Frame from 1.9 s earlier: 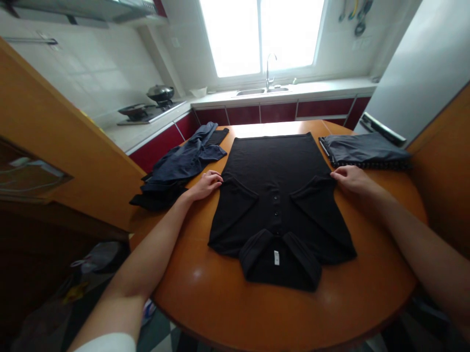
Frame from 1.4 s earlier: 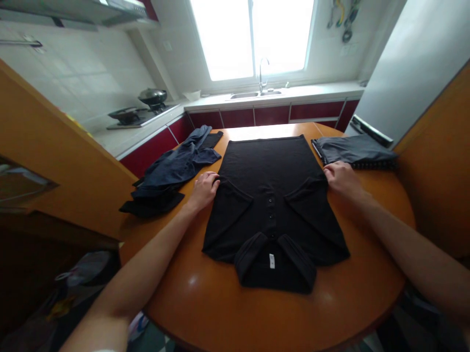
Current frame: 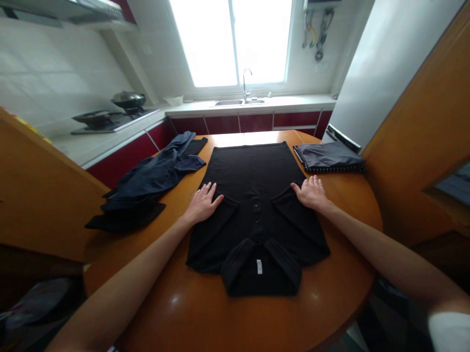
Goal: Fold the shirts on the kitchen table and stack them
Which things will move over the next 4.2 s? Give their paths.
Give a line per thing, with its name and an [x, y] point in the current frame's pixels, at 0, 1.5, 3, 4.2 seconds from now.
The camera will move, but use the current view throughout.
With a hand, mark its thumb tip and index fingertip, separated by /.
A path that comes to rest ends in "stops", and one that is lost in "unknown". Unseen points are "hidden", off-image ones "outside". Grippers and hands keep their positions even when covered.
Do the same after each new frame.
left hand: [222, 196]/[215, 184] [233, 205]/[232, 191] [241, 201]/[226, 187] unknown
right hand: [290, 183]/[305, 178] [271, 204]/[264, 196] [268, 199]/[278, 183] [272, 196]/[282, 182]

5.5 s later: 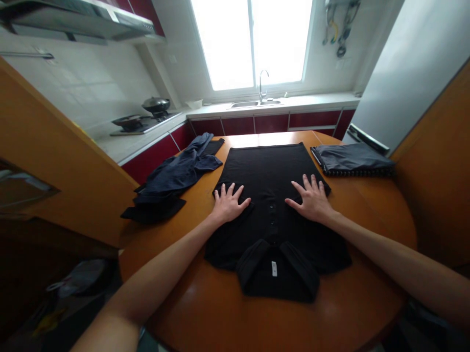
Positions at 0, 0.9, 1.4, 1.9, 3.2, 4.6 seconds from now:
left hand: [250, 199]/[243, 186] [257, 205]/[255, 190] [242, 243]/[255, 224] [230, 305]/[244, 273] [228, 215]/[236, 205] [253, 203]/[242, 188]
right hand: [286, 200]/[293, 182] [288, 201]/[290, 186] [314, 241]/[295, 225] [324, 298]/[311, 261] [335, 228]/[319, 217] [285, 200]/[295, 185]

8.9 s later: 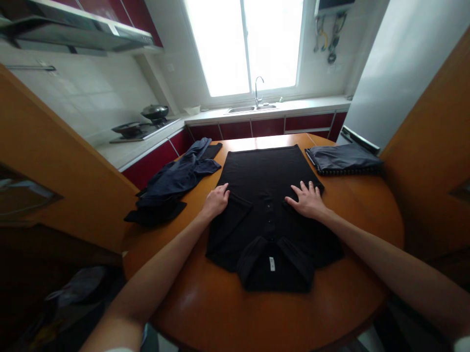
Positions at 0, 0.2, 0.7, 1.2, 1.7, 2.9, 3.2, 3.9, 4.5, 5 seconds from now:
left hand: [228, 190]/[228, 184] [217, 188]/[219, 190] [221, 195]/[218, 196] [221, 194]/[221, 194] [218, 194]/[217, 196] [239, 199]/[234, 188] [240, 199]/[235, 188] [262, 234]/[261, 234] [260, 243]/[259, 239] [256, 241]/[254, 245]

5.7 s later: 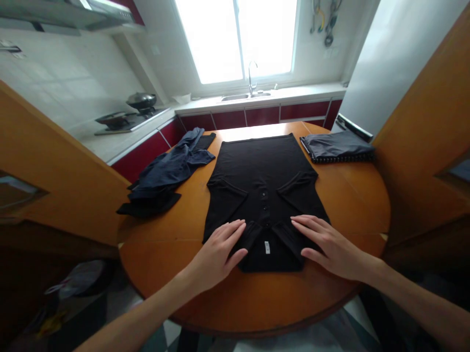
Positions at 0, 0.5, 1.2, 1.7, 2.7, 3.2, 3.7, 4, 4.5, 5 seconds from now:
left hand: [245, 251]/[250, 226] [242, 266]/[257, 242] [242, 249]/[249, 242] [243, 220]/[249, 219] [265, 248]/[265, 216] [231, 245]/[235, 221] [220, 231]/[215, 237] [217, 229]/[212, 234] [258, 246]/[263, 215] [257, 238]/[263, 215]
right hand: [300, 251]/[288, 224] [306, 259]/[285, 247] [303, 249]/[289, 243] [293, 216]/[284, 211] [282, 243]/[273, 215] [314, 227]/[303, 207] [317, 226]/[321, 232] [320, 226]/[321, 228] [278, 237]/[268, 212] [281, 231]/[269, 212]

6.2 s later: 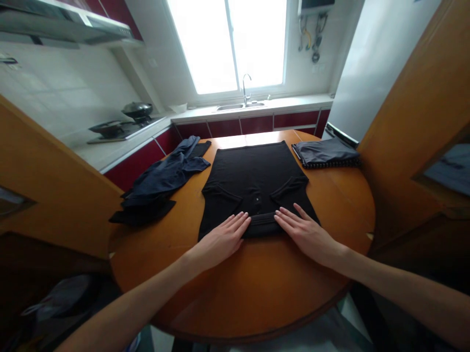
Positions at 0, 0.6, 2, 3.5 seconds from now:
black polo shirt: [256, 192] [256, 192] [258, 206] [257, 184]
left hand: [240, 237]/[253, 220] [207, 240]/[226, 234] [207, 233]/[208, 233] [246, 190]/[249, 178]
right hand: [294, 229]/[273, 218] [318, 230]/[299, 228] unknown

